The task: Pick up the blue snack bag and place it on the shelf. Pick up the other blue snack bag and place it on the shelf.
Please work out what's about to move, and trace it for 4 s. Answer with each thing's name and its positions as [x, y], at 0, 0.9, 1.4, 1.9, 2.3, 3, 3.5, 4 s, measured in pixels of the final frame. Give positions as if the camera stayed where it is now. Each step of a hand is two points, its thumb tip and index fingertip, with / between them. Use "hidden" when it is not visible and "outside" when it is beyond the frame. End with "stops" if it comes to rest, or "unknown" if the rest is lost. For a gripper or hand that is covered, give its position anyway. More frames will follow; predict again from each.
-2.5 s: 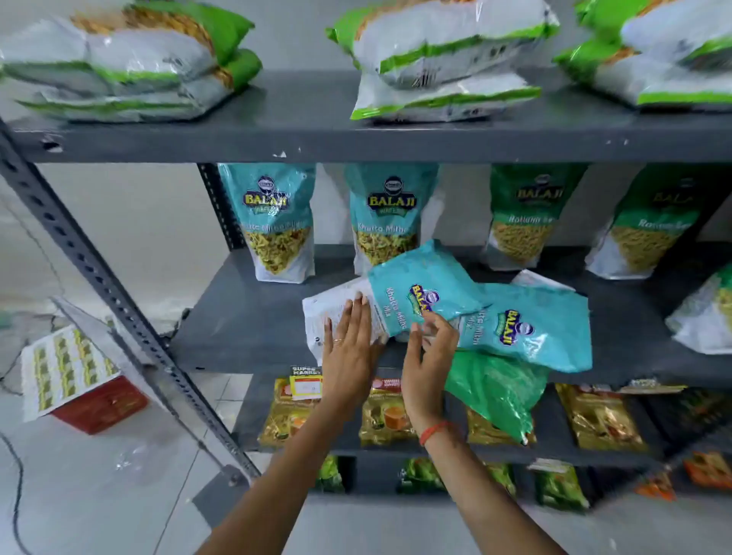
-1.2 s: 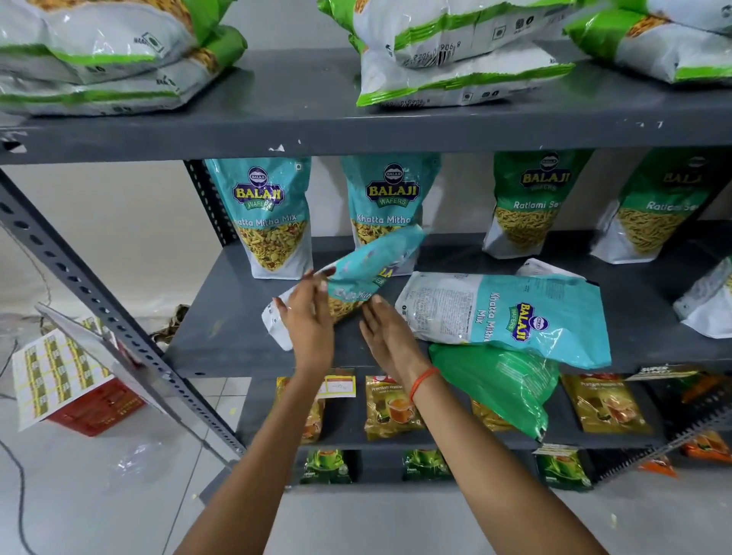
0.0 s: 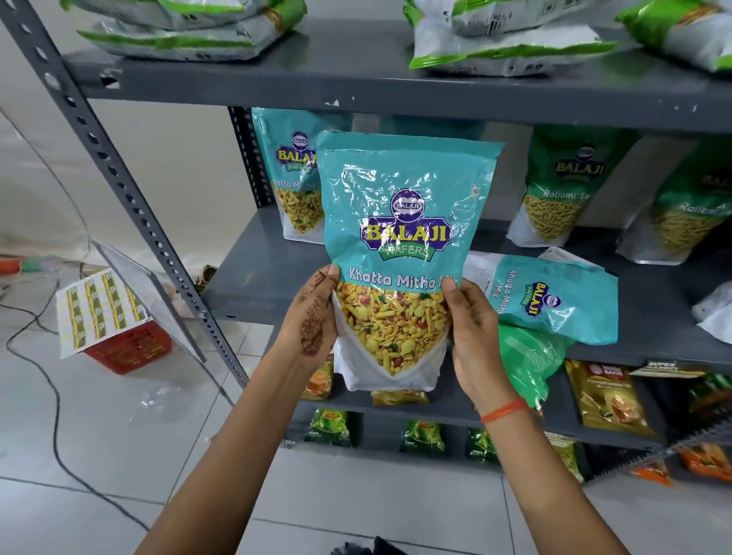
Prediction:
blue Balaji Khatta Mitha snack bag: [400, 259] [255, 216] [251, 211] [248, 217] stops
blue Balaji Khatta Mitha snack bag: [535, 298] [535, 298] [535, 298] [535, 298] [494, 291] [466, 259] [429, 243] [441, 247]
left hand: [336, 270]/[353, 265] [217, 218]/[221, 219] [241, 228]/[212, 211] [418, 273]/[403, 240] [505, 320]/[501, 291] [436, 261]/[442, 253] [393, 231]/[404, 228] [391, 242]/[406, 238]
right hand: [441, 285]/[437, 286] [278, 231]/[284, 221] [293, 230]/[303, 219] [437, 251]/[449, 234] [552, 294]/[581, 280] [528, 247]/[506, 241] [478, 255]/[476, 250] [515, 253]/[509, 254]

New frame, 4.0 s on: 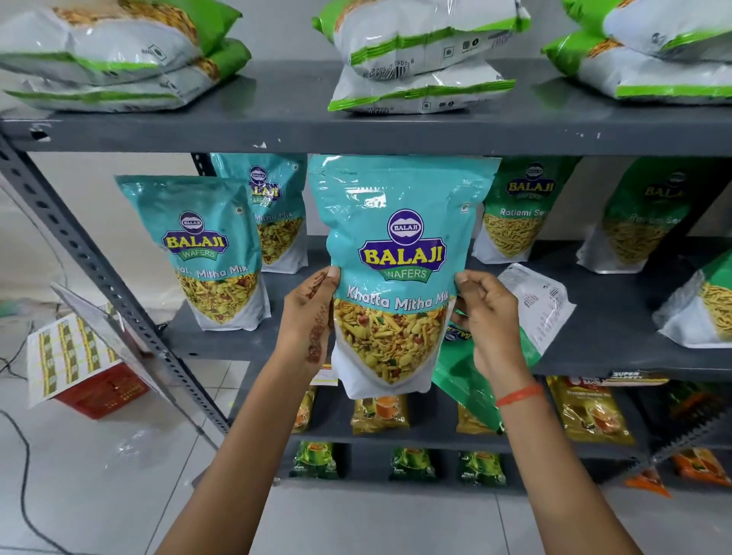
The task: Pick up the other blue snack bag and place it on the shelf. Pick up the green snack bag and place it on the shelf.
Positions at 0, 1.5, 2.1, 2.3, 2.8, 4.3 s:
blue Balaji Khatta Mitha snack bag: [397, 272] [350, 262] [329, 266] stops
green Balaji Ratlami Sev snack bag: [503, 341] [503, 341] [503, 341] [503, 341] [494, 343] [613, 275]
left hand: [337, 273]/[353, 268] [306, 257]/[306, 246] [454, 297]/[440, 266] [470, 299]/[464, 275] [448, 321]/[450, 320] [536, 277]/[548, 288]
right hand: [460, 277]/[453, 278] [394, 267]/[388, 261] [489, 281]/[485, 266] [537, 303]/[529, 285] [545, 368]/[535, 326] [661, 292]/[646, 304]

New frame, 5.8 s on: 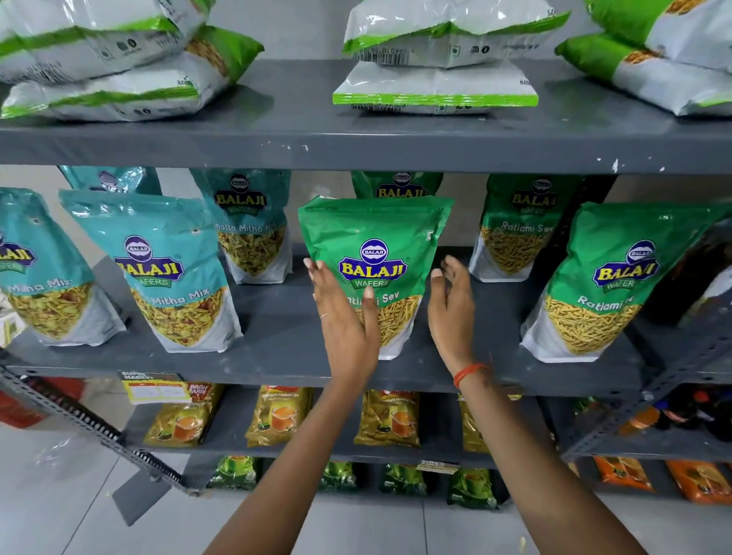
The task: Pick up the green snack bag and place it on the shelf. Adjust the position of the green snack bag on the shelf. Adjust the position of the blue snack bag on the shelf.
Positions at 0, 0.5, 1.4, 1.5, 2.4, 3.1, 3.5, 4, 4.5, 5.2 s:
blue Balaji Khatta Mitha snack bag: [160, 272] [160, 272] [160, 272] [160, 272] [160, 272] [160, 272] [160, 272] [160, 272] [160, 272] [216, 271]
green Balaji Ratlami Sev snack bag: [374, 277] [370, 276] [370, 276] [370, 276] [370, 276] [373, 275] [405, 278] stops
green Balaji Ratlami Sev snack bag: [612, 281] [612, 281] [564, 280] [565, 280] [590, 282] stops
left hand: [373, 288]/[329, 262] [543, 312]/[511, 274] [539, 342]/[518, 326] [542, 343]/[519, 326] [543, 317]/[500, 277] [359, 335]/[350, 316] [390, 333]/[373, 312] [342, 301]/[308, 269] [177, 302]/[122, 281] [211, 330]/[200, 308]
right hand: [439, 272]/[444, 259] [574, 295]/[588, 274] [600, 322]/[580, 315] [596, 324]/[582, 317] [597, 324]/[608, 300] [383, 314]/[393, 299] [412, 315]/[420, 302] [406, 272]/[420, 247] [212, 289]/[236, 275] [222, 301]/[248, 296]

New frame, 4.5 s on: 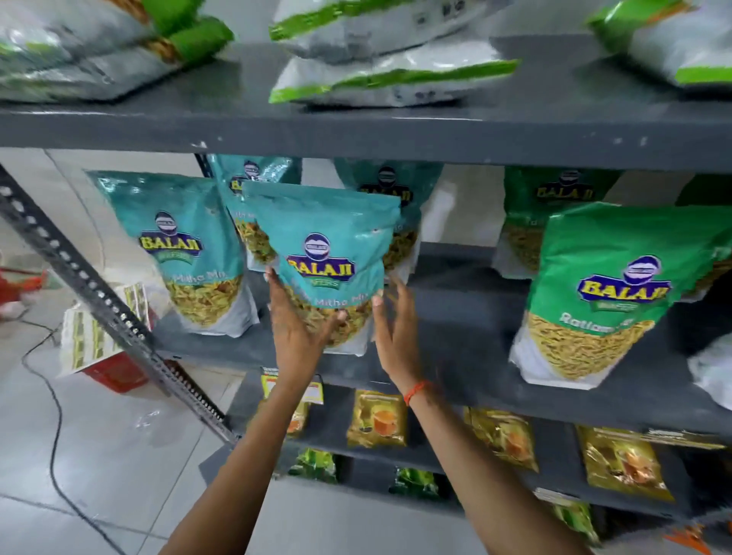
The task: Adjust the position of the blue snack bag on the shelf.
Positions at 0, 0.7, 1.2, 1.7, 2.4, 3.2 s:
blue Balaji Khatta Mitha snack bag: [183, 256] [183, 256] [183, 256] [183, 256] [209, 252] [232, 257]
blue Balaji Khatta Mitha snack bag: [324, 270] [368, 272] [364, 273] stops
left hand: [341, 304]/[277, 277] [360, 335]/[338, 308] [362, 334]/[339, 312] [342, 317]/[314, 283] [181, 299]/[172, 281] [206, 325]/[200, 307]
right hand: [376, 293]/[387, 277] [392, 308]/[397, 301] [396, 310]/[397, 298] [382, 302]/[412, 281] [206, 309]/[231, 288] [226, 311]/[257, 287]

